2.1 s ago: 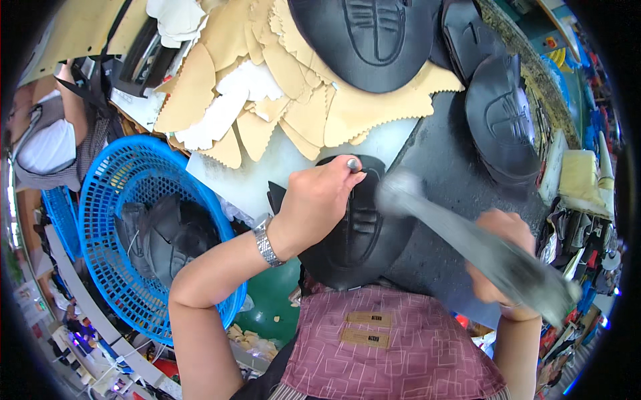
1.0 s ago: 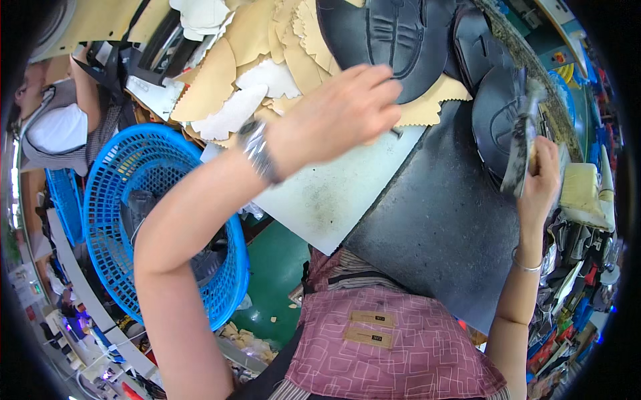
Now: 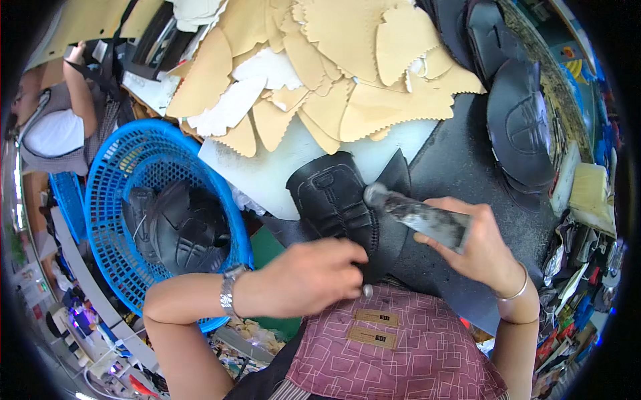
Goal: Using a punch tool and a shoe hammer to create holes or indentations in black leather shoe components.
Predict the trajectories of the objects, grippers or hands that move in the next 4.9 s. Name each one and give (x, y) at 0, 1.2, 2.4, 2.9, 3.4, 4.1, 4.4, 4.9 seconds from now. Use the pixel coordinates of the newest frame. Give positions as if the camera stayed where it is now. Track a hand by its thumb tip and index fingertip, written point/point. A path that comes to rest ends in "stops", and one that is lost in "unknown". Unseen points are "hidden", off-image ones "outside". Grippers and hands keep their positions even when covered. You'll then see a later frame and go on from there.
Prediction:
shoe hammer with wooden handle: (426, 218) (420, 200) (413, 226) (542, 171) (551, 197) (519, 127) (522, 79) (525, 80)
metal punch tool: (367, 292) (312, 162) (220, 127) (491, 138) hidden hidden hidden hidden
black leather shoe upper: (346, 215) (350, 224) (382, 222) (547, 146) hidden hidden hidden hidden
stack of black leather uppers: (521, 132) (521, 132) (521, 132) (523, 144) (547, 163) (189, 257) (191, 242) (191, 242)
left hand: (350, 281)/(343, 271) (323, 165)/(317, 163) (260, 112)/(261, 103) (524, 120)/(495, 131) (537, 190)/(529, 144) (180, 274)/(169, 262) (158, 253)/(147, 247) (505, 54)/(475, 43)
right hand: (436, 229)/(430, 207) (412, 216)/(414, 203) (433, 225)/(442, 214) (536, 168)/(537, 165) (542, 191)/(551, 172) (516, 137)/(528, 114) (515, 90)/(532, 79) (517, 87)/(527, 81)

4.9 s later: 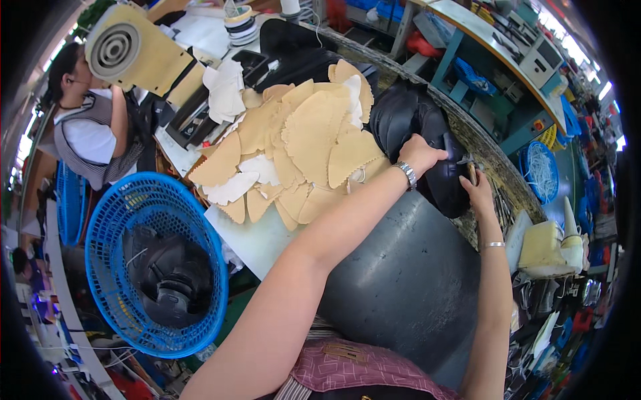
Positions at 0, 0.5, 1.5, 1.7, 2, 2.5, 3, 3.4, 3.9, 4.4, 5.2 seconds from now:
shoe hammer with wooden handle: (471, 170) (473, 181) (374, 262) (359, 262) (357, 265) (380, 311) (379, 263) (339, 275) (482, 258) (364, 267) (366, 257)
metal punch tool: hidden hidden hidden (243, 270) (288, 234) (302, 252) (299, 235) (317, 209) (297, 224) (279, 237) (294, 231)
stack of black leather uppers: (416, 130) (388, 121) (348, 144) stops
black leather shoe upper: hidden hidden (306, 276) (306, 275) (301, 273) (301, 273) (301, 273) (302, 276) (443, 259) (416, 246) (416, 246)
black leather shoe upper: hidden hidden (354, 139) (354, 139) (354, 139) (354, 139) (354, 139) (354, 139) (333, 150) (304, 277) (304, 277)
left hand: (441, 152)/(419, 148) (373, 103)/(364, 85) (296, 322)/(291, 311) (275, 270)/(275, 267) (295, 241)/(295, 236) (307, 248)/(304, 243) (307, 241)/(305, 237) (313, 206)/(310, 206) (324, 211)/(328, 207) (293, 252)/(292, 249) (298, 233)/(297, 233)
right hand: (461, 178)/(475, 170) (454, 189)/(461, 172) (373, 274)/(372, 253) (356, 280)/(357, 269) (353, 282)/(354, 272) (361, 286)/(367, 274) (370, 284)/(372, 274) (354, 274)/(352, 261) (483, 264)/(487, 256) (373, 280)/(363, 268) (359, 271)/(360, 259)

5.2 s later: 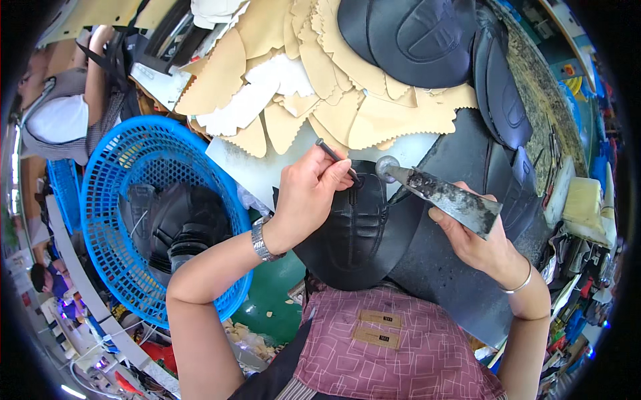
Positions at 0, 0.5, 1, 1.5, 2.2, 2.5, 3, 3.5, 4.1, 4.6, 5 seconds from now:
shoe hammer with wooden handle: (444, 197) (438, 224) (508, 209) (473, 220) (429, 208) (429, 230) (475, 258) (394, 216) (517, 202) (445, 222) (459, 197)
metal punch tool: (337, 158) (346, 162) hidden hidden (323, 166) (332, 168) (348, 172) (396, 87) (376, 292) (340, 159) (345, 153)
black leather shoe upper: (356, 226) (356, 226) (452, 188) (505, 175) (505, 175) (505, 175) (505, 175) (505, 175) hidden hidden hidden
black leather shoe upper: (423, 35) (423, 35) (413, 33) (354, 226) (358, 230) (358, 230) (358, 230) (351, 225) (501, 178) (508, 171) (508, 171)
black leather shoe upper: hidden hidden hidden (414, 30) (414, 30) (414, 30) (414, 30) (426, 30) (359, 219) (365, 223) (365, 223)
left hand: (343, 161)/(341, 161) (354, 174)/(348, 167) (368, 63)/(378, 59) (353, 295)/(352, 288) (334, 172)/(333, 171) (342, 186)/(338, 180) (353, 179)/(348, 174) (380, 70)/(390, 63) (364, 288)/(365, 280) (351, 165)/(348, 161) (361, 166)/(355, 163)
right hand: (434, 215)/(435, 199) (430, 230)/(434, 216) (506, 217)/(514, 209) (476, 231)/(474, 208) (444, 229)/(437, 210) (427, 246)/(429, 229) (445, 258)/(453, 243) (410, 224)/(419, 213) (508, 210)/(516, 198) (453, 239)/(453, 220) (449, 222)/(451, 206)

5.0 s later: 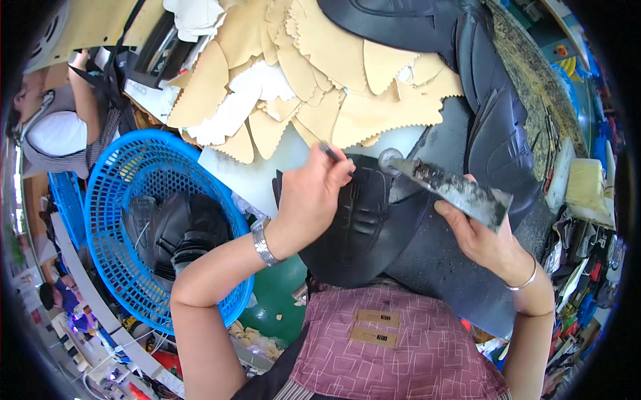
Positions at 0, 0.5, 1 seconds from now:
shoe hammer with wooden handle: (451, 189) (448, 222) (488, 223)
black leather shoe upper: (356, 222) (356, 222) (421, 182)
left hand: (348, 165)/(343, 163) (364, 181)/(360, 174) (347, 32)/(354, 29)
right hand: (442, 216)/(442, 199) (446, 244)/(452, 225) (486, 222)/(493, 216)

